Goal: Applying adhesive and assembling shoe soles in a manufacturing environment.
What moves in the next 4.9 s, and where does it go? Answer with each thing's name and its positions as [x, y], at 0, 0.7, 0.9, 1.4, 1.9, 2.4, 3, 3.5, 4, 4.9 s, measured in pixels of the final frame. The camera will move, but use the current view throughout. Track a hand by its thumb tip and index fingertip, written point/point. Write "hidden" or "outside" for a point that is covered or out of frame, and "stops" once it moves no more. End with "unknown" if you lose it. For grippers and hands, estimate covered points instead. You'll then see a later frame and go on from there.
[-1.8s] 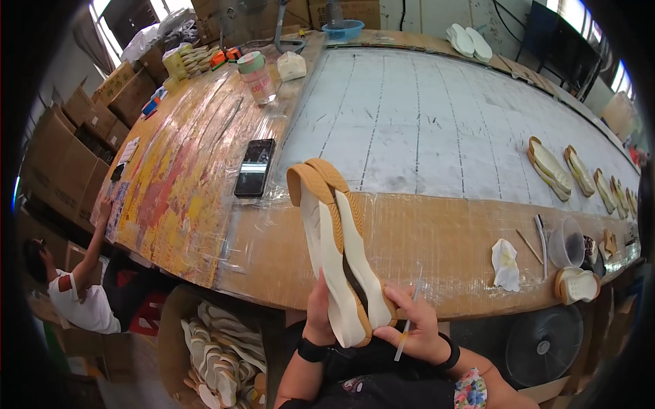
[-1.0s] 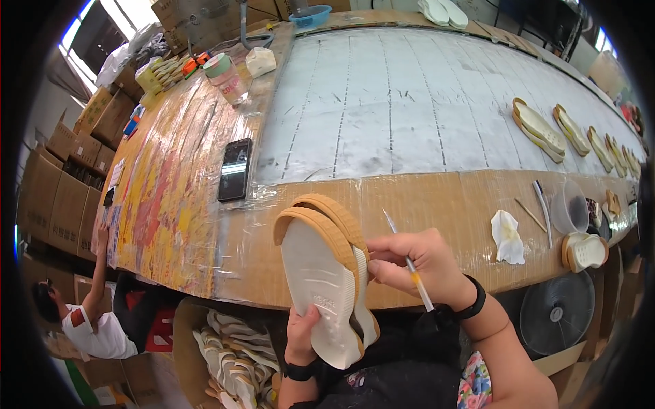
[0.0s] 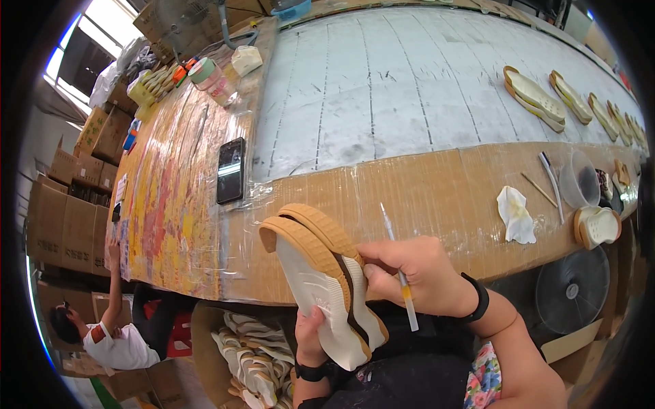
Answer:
white shoe sole with tan rim: [312, 291] [319, 289] [319, 287] [319, 267] [322, 257] [331, 227] stops
white shoe sole with tan rim: [353, 278] [359, 275] [359, 273] [375, 251] [406, 231] [390, 299] [399, 312] [407, 311] [418, 311] [428, 307]
thin glue applicator with amber band: [402, 276] [410, 271] [412, 268] [427, 240] [457, 237] [443, 307] [459, 302] [472, 297] [483, 287] [487, 276]
left hand: [306, 300]/[331, 286] [316, 302]/[340, 287] [315, 302]/[340, 285] [327, 291]/[340, 274] [324, 279]/[297, 259] [400, 289]/[308, 241] unknown
right hand: [371, 272]/[358, 256] [381, 261]/[365, 247] [381, 261]/[366, 243] [399, 222]/[386, 210] [427, 221]/[421, 193] [409, 319]/[401, 266] [437, 301]/[423, 281] [440, 298]/[426, 275] [450, 300]/[432, 282] [459, 290]/[444, 282]

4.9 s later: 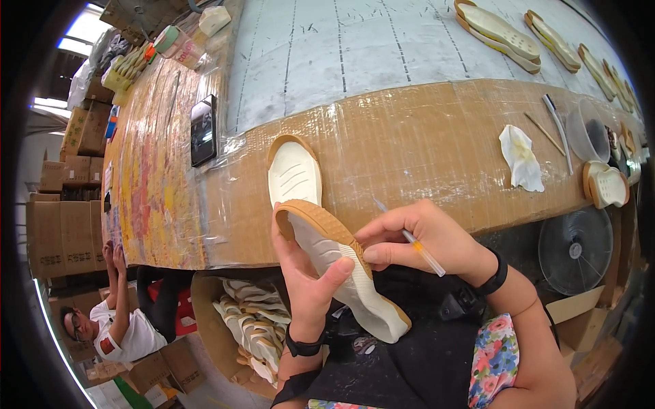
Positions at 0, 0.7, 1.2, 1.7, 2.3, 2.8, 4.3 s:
white shoe sole with tan rim: [340, 270] [346, 266] [352, 262] [332, 263] hidden hidden hidden
thin glue applicator with amber band: [412, 240] [418, 248] [438, 301] [456, 292] hidden hidden hidden
pair of white, tan and yellow soles: [497, 36] [497, 36] [497, 36] [497, 36] [497, 36] [497, 36] [285, 200]
left hand: [350, 259]/[281, 206] [349, 247]/[289, 207] [344, 239]/[303, 218] [318, 237]/[281, 213] [293, 212]/[301, 195] [293, 221]/[292, 205] [326, 251]/[281, 196]
right hand: [371, 255]/[360, 244] [378, 252]/[365, 234] [402, 296]/[403, 264] [410, 289]/[408, 255] unknown

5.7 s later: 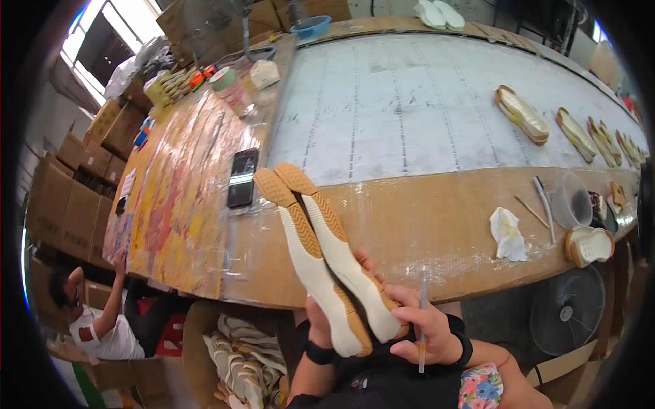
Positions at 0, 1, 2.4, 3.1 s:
thin glue applicator with amber band: [423, 327] [509, 211] [525, 212] [525, 212]
pair of white, tan and yellow soles: [327, 261] [340, 266] [306, 253] [302, 256]
white and tan sole with yellow insert: [518, 119] [518, 119] [518, 119] [487, 119]
white and tan sole with yellow insert: [524, 111] [524, 111] [524, 111] [494, 110]
left hand: [308, 283]/[340, 247] [328, 285]/[337, 263] [300, 265]/[297, 244] [295, 272]/[292, 259]
right hand: [388, 348]/[394, 301] [513, 220]/[516, 218] [319, 269]/[316, 259] [514, 117]/[525, 126]

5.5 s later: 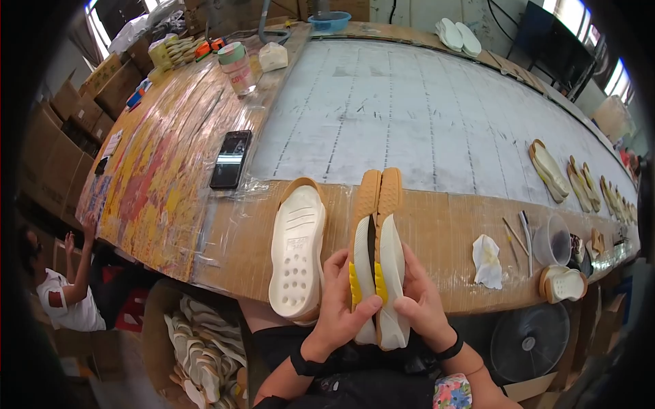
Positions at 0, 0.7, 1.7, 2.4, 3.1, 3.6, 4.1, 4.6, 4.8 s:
thin glue applicator with amber band: [513, 248] [513, 248] [513, 248] [513, 248] [519, 247] [452, 306] [518, 255] stops
white and tan sole with yellow insert: [364, 258] [332, 260] [288, 238] stops
white and tan sole with yellow insert: [391, 260] [440, 256] [420, 270] [415, 265] [432, 285] [429, 285] [401, 280] [408, 273] [414, 271]
left hand: [379, 299]/[356, 249] [301, 270]/[328, 248] [384, 289]/[390, 274] [383, 282]/[385, 261] [406, 294]/[409, 267] [393, 301]/[398, 270] [377, 283]/[383, 267] [374, 261]/[384, 254] [375, 256]/[384, 252]
right hand: [393, 305]/[398, 243] [451, 290]/[431, 243] [401, 331]/[441, 255] [388, 319]/[425, 257] [524, 252]/[526, 246] [431, 298]/[433, 288] [518, 255]/[518, 246] [520, 266]/[522, 247] [430, 327]/[442, 269]

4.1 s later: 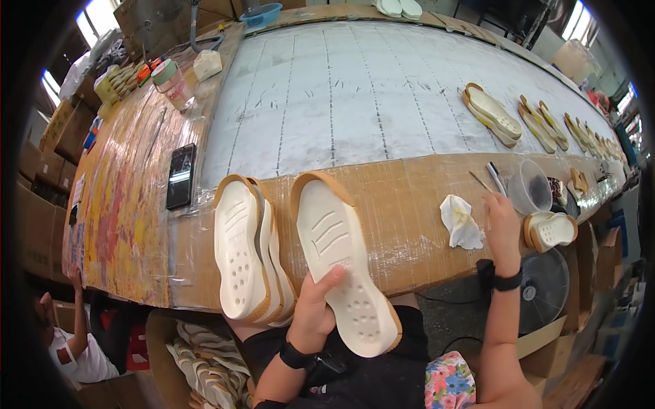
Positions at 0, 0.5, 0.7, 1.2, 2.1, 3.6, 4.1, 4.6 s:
white and tan sole with yellow insert: [343, 264] [336, 255] [340, 249] [538, 185] hidden hidden hidden hidden
pair of white, tan and yellow soles: [491, 115] [491, 115] [491, 115] [491, 115] [464, 111] [386, 142] [356, 176] [363, 218]
left hand: [334, 269]/[340, 250] [328, 246]/[339, 236] [329, 241]/[340, 234] [350, 256]/[363, 244] [352, 263]/[351, 258] [365, 243]/[360, 226] [347, 232]/[341, 213] [374, 278]/[338, 233]
right hand: [490, 208]/[488, 198] [495, 218]/[492, 198] [400, 305]/[402, 239] [543, 252]/[545, 233] [487, 116]/[508, 130] [407, 154]/[409, 140] [393, 198]/[377, 179] [391, 257]/[385, 231]

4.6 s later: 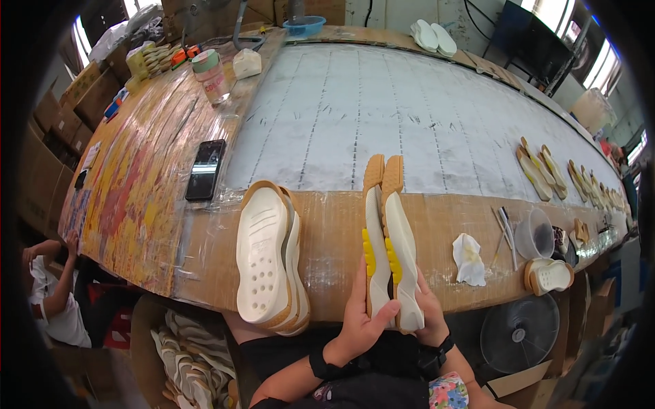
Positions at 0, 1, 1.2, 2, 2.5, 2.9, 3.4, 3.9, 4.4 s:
white shoe sole with tan rim: [299, 274] [299, 274] [299, 274] [299, 274] [299, 274] [299, 274] [297, 269] [277, 260] [216, 301]
pair of white, tan and yellow soles: [289, 264] [289, 264] [289, 264] [289, 264] [289, 264] [289, 264] [283, 261] [256, 266] [206, 318]
white and tan sole with yellow insert: [262, 255] [262, 255] [262, 255] [262, 255] [262, 255] [262, 255] [268, 254] [233, 272] [196, 337]
pair of white, tan and yellow soles: [390, 245] [398, 276] [399, 278] [384, 245] [381, 264] [366, 259] [239, 244] [225, 262] [207, 340]
left hand: [395, 303]/[366, 256] [368, 289]/[370, 270] [364, 285]/[368, 267] [390, 269]/[378, 242] [394, 319]/[401, 262] [366, 317]/[366, 275] [214, 252]/[234, 250] [199, 288]/[216, 278] [221, 360]/[222, 341]
right hand: [409, 285]/[404, 261] [411, 304]/[400, 281] [414, 304]/[404, 280] [416, 299]/[440, 246] [403, 352]/[437, 296] [421, 324]/[419, 289] [296, 284]/[294, 258] [286, 279]/[280, 258] [239, 347]/[208, 293]

